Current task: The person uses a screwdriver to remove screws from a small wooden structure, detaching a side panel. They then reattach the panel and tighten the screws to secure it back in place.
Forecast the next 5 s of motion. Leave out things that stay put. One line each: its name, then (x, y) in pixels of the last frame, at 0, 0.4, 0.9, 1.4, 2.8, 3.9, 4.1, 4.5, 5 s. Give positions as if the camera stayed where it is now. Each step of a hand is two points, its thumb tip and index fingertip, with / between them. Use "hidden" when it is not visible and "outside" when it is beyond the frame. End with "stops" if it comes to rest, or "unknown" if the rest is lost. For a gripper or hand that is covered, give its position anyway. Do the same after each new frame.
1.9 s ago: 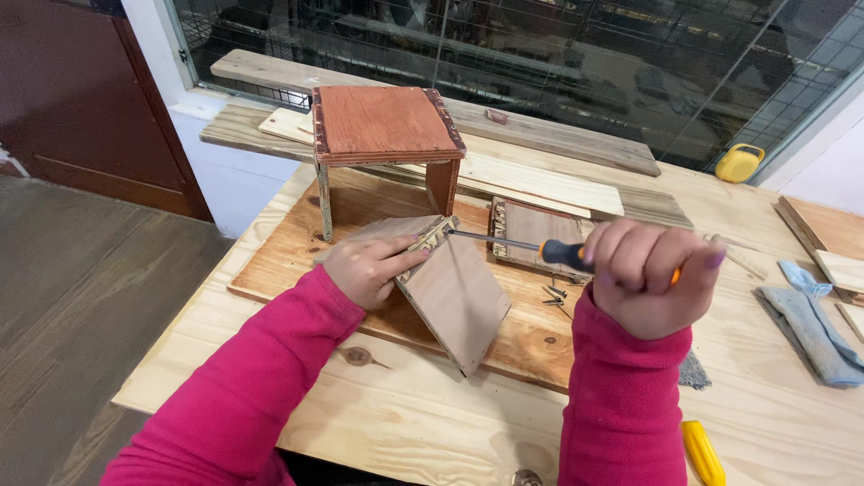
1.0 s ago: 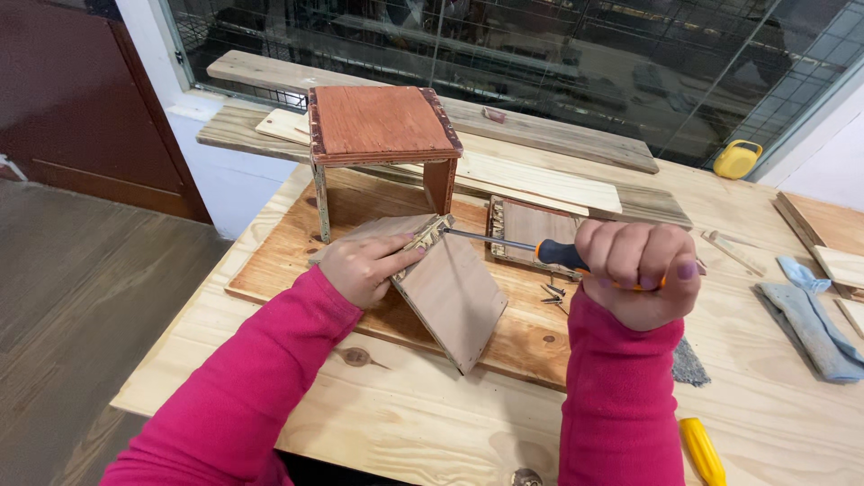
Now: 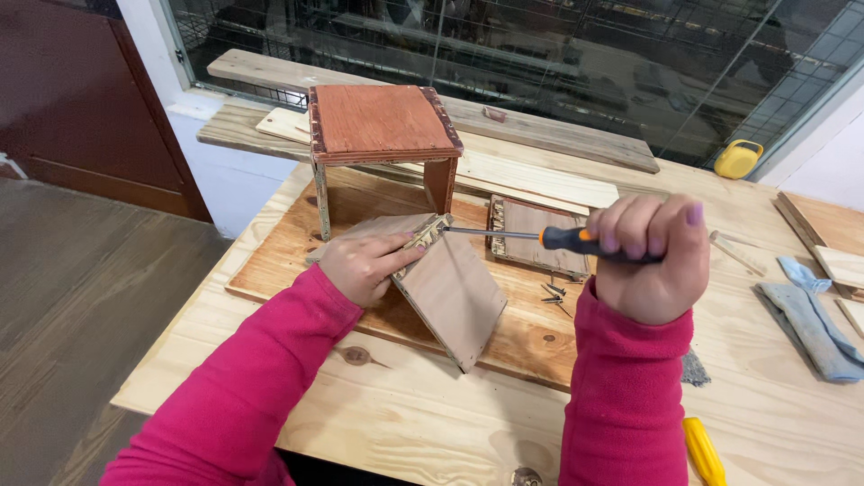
black and orange screwdriver: (552, 238) (557, 234) (555, 240) (542, 257) (540, 261) (555, 237) (549, 249) (560, 236) (558, 237)
right hand: (702, 207)/(661, 249) (707, 208)/(663, 229) (696, 220)/(655, 248) (659, 289)/(640, 302) (689, 288)/(635, 308) (696, 210)/(676, 220) (715, 235)/(655, 278) (707, 206)/(669, 233) (714, 211)/(668, 237)

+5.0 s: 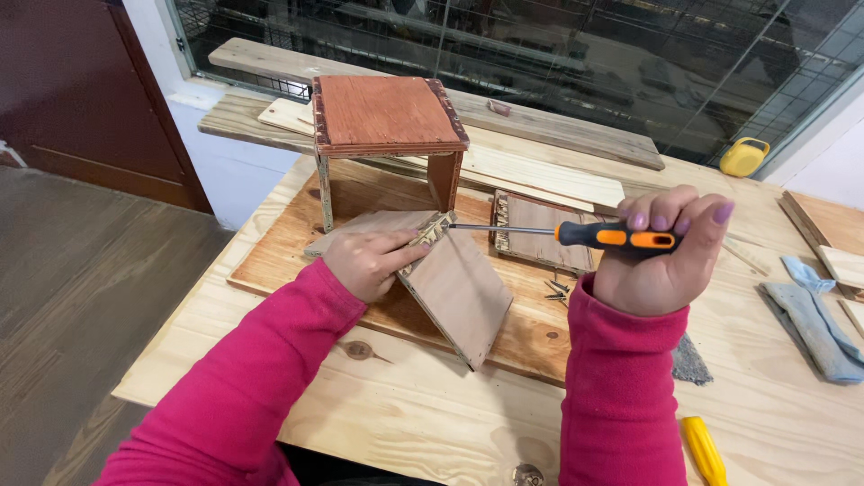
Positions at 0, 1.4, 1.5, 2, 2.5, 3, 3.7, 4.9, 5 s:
black and orange screwdriver: (567, 234) (563, 228) (558, 241) (545, 258) (550, 249) (553, 243) (558, 247) (570, 240) (562, 236)
right hand: (729, 209)/(680, 236) (716, 196)/(680, 213) (748, 228)/(674, 270) (707, 278)/(652, 304) (693, 247)/(657, 283) (694, 239)/(646, 255) (728, 254)/(661, 249) (623, 245)/(632, 226) (617, 255)/(614, 225)

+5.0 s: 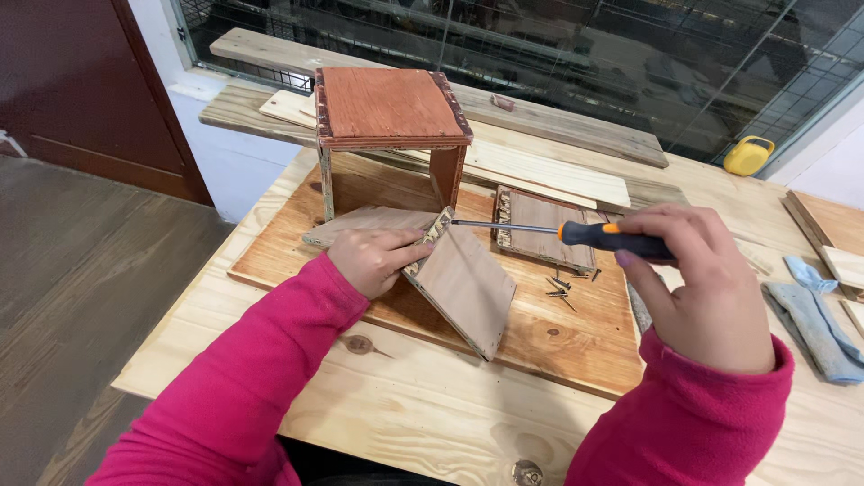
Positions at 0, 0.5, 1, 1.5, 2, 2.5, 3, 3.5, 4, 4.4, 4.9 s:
black and orange screwdriver: (570, 234) (574, 240) (572, 236) (596, 224) (579, 228) (582, 225) (575, 225) (580, 221) (569, 228) (576, 229) (583, 227)
right hand: (625, 253)/(623, 223) (614, 256)/(624, 227) (620, 265)/(632, 228) (642, 241)/(663, 217) (622, 241)/(640, 219) (625, 242)/(642, 216) (618, 242)/(635, 215) (624, 238)/(641, 215) (612, 242)/(626, 215) (620, 244)/(632, 220) (629, 244)/(645, 219)

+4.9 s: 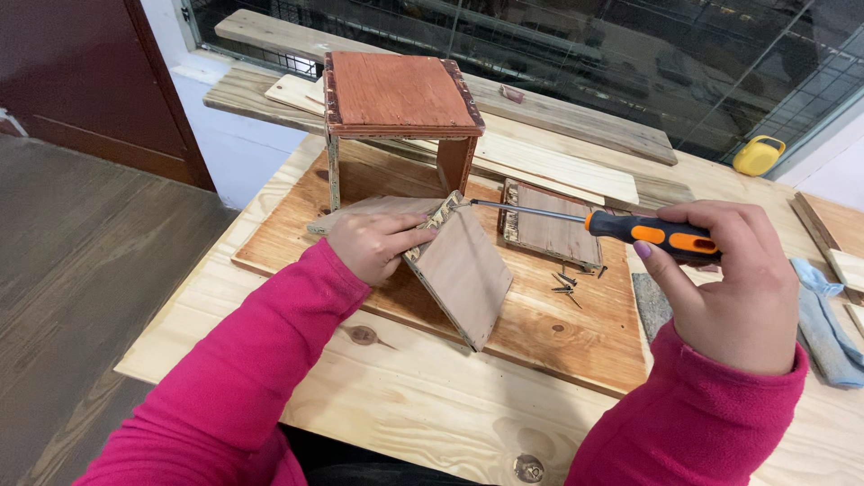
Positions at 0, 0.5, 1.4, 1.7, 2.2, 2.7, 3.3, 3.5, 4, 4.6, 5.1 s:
black and orange screwdriver: (598, 223) (621, 224) (683, 314) (700, 314) (698, 316) (704, 323) (702, 328) (698, 330) (668, 337) (675, 310) (685, 312)
pale square plywood panel with patterned edge: (459, 271) (460, 271) (460, 269) (461, 270) (460, 269) (461, 271) (460, 271) (461, 270) (460, 271) (463, 271) (502, 306)
small dark screw: (470, 203) (497, 202) (564, 289) hidden hidden hidden (544, 293) (544, 293) (546, 282) (563, 281) (563, 281)
left hand: (394, 245)/(434, 233) (393, 244)/(434, 233) (391, 243)/(436, 233) (391, 245)/(434, 234) (391, 245)/(437, 233) (393, 246)/(436, 234) (391, 246)/(434, 235) (394, 245)/(436, 233) (393, 245)/(436, 234) (395, 244)/(436, 233) (419, 263)/(441, 248)
right hand: (645, 242)/(663, 216) (668, 243)/(692, 217) (724, 331)/(739, 312) (741, 337)/(759, 318) (742, 346)/(761, 329) (759, 342)/(771, 337) (755, 346)/(761, 348) (751, 347)/(756, 348) (721, 351)/(722, 351) (743, 334)/(756, 331) (747, 338)/(756, 336)

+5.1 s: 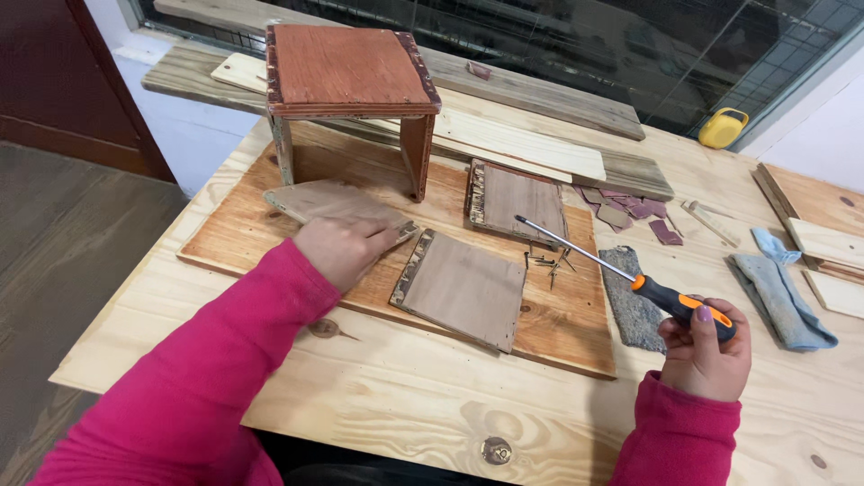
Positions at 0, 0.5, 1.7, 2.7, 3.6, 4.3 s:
black and orange screwdriver: (644, 286) (692, 285) (676, 279) (706, 289) (675, 280) (552, 286)
pale square plywood panel with patterned edge: (460, 289) (460, 289) (478, 290) (518, 186) stops
pale square plywood panel: (335, 207) (471, 187) (516, 186) hidden hidden hidden
reddish three-sided wooden box: (350, 92) (350, 92) (350, 92) (350, 92) (378, 124) (366, 153)
left hand: (376, 250)/(399, 232) (454, 151)/(446, 136) (454, 349)/(489, 274) (523, 226)/(513, 208) (342, 158)/(384, 119) (365, 229)/(339, 186)
right hand: (702, 309)/(710, 307) (751, 318)/(758, 322) (730, 313)/(742, 316) (758, 329)/(767, 332) (726, 315)/(714, 312) (601, 318)/(603, 313)

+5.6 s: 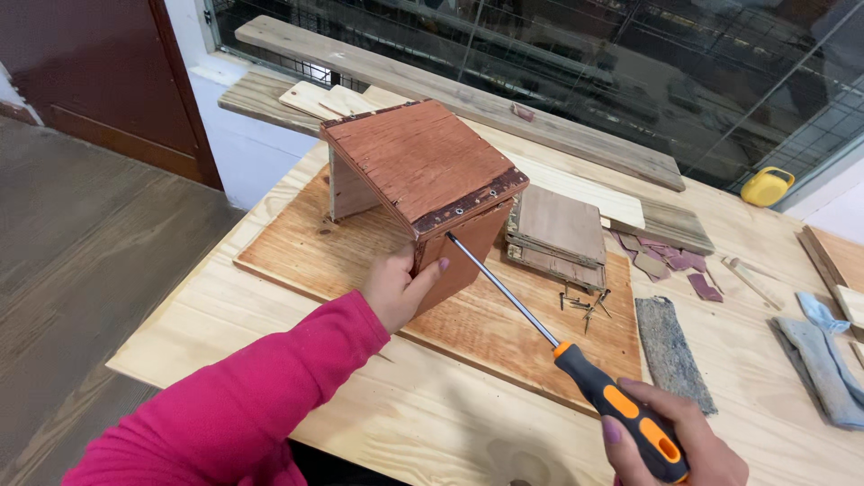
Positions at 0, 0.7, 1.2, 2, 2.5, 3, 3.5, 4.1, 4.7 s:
black and orange screwdriver: (567, 356) (584, 332) (570, 334) (584, 341) (585, 341) (576, 348) (582, 345) (574, 354) (579, 348)
left hand: (443, 263)/(424, 272) (441, 262)/(414, 275) (442, 266)/(418, 275) (443, 264)/(420, 269) (443, 264)/(426, 262) (443, 264)/(427, 263) (445, 263)/(425, 268) (444, 264)/(434, 258) (444, 263)/(422, 268)
right hand: (608, 417)/(623, 386) (636, 380)/(660, 340) (642, 372)/(628, 355) (630, 387)/(637, 367) (634, 387)/(639, 369) (629, 389)/(627, 374) (633, 386)/(628, 373) (612, 418)/(633, 372) (623, 405)/(630, 373)

